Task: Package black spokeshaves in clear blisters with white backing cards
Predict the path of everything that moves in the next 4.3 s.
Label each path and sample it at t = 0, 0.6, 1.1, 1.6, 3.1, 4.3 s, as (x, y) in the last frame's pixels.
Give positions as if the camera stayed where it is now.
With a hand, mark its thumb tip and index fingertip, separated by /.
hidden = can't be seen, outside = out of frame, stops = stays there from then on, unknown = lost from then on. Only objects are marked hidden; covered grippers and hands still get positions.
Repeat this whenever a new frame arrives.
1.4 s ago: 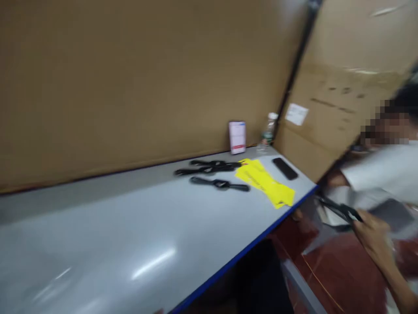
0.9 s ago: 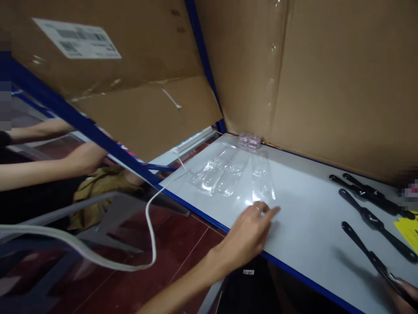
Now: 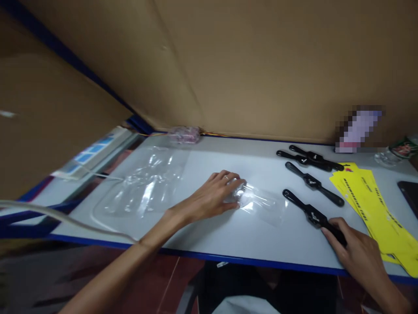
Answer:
black spokeshave: (315, 216) (270, 207) (271, 205) (269, 207) hidden (261, 213)
clear plastic blister: (255, 201) (273, 211) (277, 213) (272, 212) hidden (261, 214)
white and yellow backing card: (372, 209) (372, 209) (372, 209) (372, 209) (372, 209) outside
left hand: (236, 202)/(243, 186) (250, 217)/(254, 192) (272, 223)/(268, 204) (254, 212)/(261, 189) unknown
right hand: (323, 227)/(327, 224) (298, 219)/(294, 212) (336, 235)/(329, 231) (337, 227)/(332, 218) (324, 222)/(322, 211) outside

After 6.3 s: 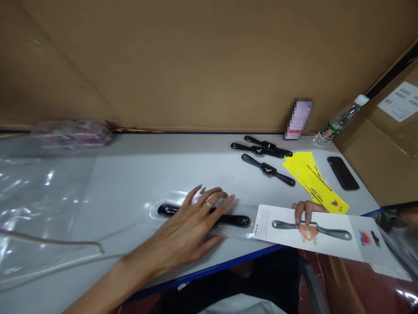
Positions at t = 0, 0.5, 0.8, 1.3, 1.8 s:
black spokeshave: (204, 215) (195, 212) (196, 209) (192, 210) (191, 210)
clear plastic blister: (204, 216) (195, 214) (196, 210) (194, 212) (191, 211)
white and yellow backing card: hidden (315, 238) (318, 245) (312, 244) (301, 231)
left hand: (218, 224)/(236, 196) (239, 221)/(256, 205) (240, 227)/(249, 198) (237, 229)/(249, 201) (236, 224)/(259, 211)

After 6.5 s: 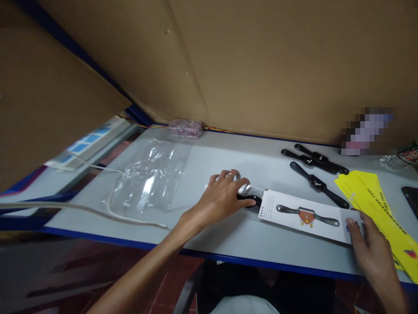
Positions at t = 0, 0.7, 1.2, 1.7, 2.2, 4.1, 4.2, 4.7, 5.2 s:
black spokeshave: (317, 182) (317, 182) (317, 182) (317, 182) (317, 182) (316, 184) (316, 184) (306, 194) (283, 202)
clear plastic blister: (253, 200) (254, 201) (252, 203) (254, 202) (243, 200) hidden hidden hidden hidden
clear plastic blister: (167, 177) (167, 177) (167, 177) (167, 177) (167, 177) (185, 178) (196, 189) (251, 221) (291, 218)
white and yellow backing card: (308, 217) (309, 216) (309, 218) (307, 220) (301, 217) (251, 141) stops
left hand: (252, 200)/(248, 186) (255, 202)/(250, 195) (248, 206)/(251, 194) (247, 208)/(251, 201) (229, 191)/(216, 164) (185, 198)/(177, 184) (186, 206)/(180, 192) (235, 225)/(243, 211) (265, 211)/(279, 207)
right hand: (348, 220)/(351, 210) (354, 222)/(356, 213) (354, 223)/(360, 215) (346, 226)/(355, 231) (339, 224)/(345, 221) (340, 205)/(336, 196) (338, 202)/(334, 192) (323, 212)/(316, 205) (337, 218)/(333, 202)

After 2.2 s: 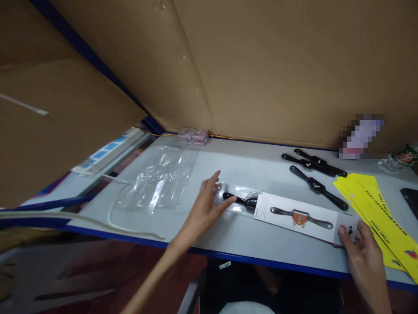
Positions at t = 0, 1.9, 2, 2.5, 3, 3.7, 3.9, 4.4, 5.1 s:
black spokeshave: (316, 185) (316, 186) (316, 186) (307, 196) (284, 203) (285, 203) (284, 205) (284, 204) (268, 211)
clear plastic blister: (176, 179) (193, 181) (203, 191) (253, 220) (291, 217) (287, 210) (286, 212) (286, 210) (273, 221)
white and yellow backing card: (302, 218) (254, 146) stops
left hand: (233, 192)/(221, 168) (192, 200)/(185, 187) (193, 207)/(188, 194) (238, 224)/(246, 210) (267, 210)/(279, 206) (265, 205)/(275, 194) (260, 203)/(268, 196) (260, 205)/(265, 200) (246, 211)/(248, 216)
right hand: (337, 224)/(345, 222) (339, 206)/(335, 197) (337, 203)/(333, 194) (323, 212)/(316, 206) (335, 217)/(332, 202) (316, 219)/(309, 199) (311, 218)/(310, 202) (309, 216)/(310, 207) (303, 223)/(301, 215)

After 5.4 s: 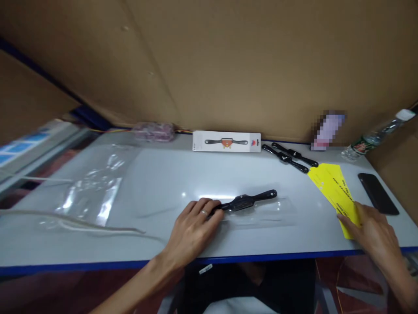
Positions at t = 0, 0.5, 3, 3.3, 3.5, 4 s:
black spokeshave: (242, 202) (234, 204) hidden (221, 202) stops
clear plastic blister: (247, 214) (236, 212) hidden (221, 205) stops
white and yellow backing card: (340, 196) (346, 206) (378, 196) (328, 232) (310, 240) (305, 240)
left hand: (210, 213)/(219, 217) (198, 214)/(219, 204) unknown
right hand: (340, 210)/(348, 203) (312, 212)/(310, 197) (372, 221)/(356, 209) (335, 257)/(330, 227) (318, 261)/(316, 231) (316, 258)/(307, 231)

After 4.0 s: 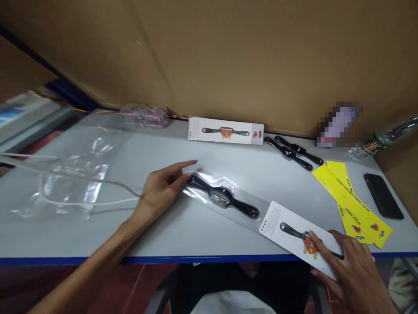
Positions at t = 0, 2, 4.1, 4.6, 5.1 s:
black spokeshave: (287, 152) (287, 152) (290, 160) (290, 191) (295, 195)
clear plastic blister: (221, 199) (185, 186) hidden hidden hidden
clear plastic blister: (91, 173) (91, 173) (77, 161) (77, 160) (198, 197)
white and yellow backing card: (307, 242) (244, 206) (220, 142) stops
left hand: (192, 172)/(194, 162) (194, 184)/(201, 182) (98, 172)/(59, 160) (86, 165)/(50, 159) (180, 207)/(175, 181)

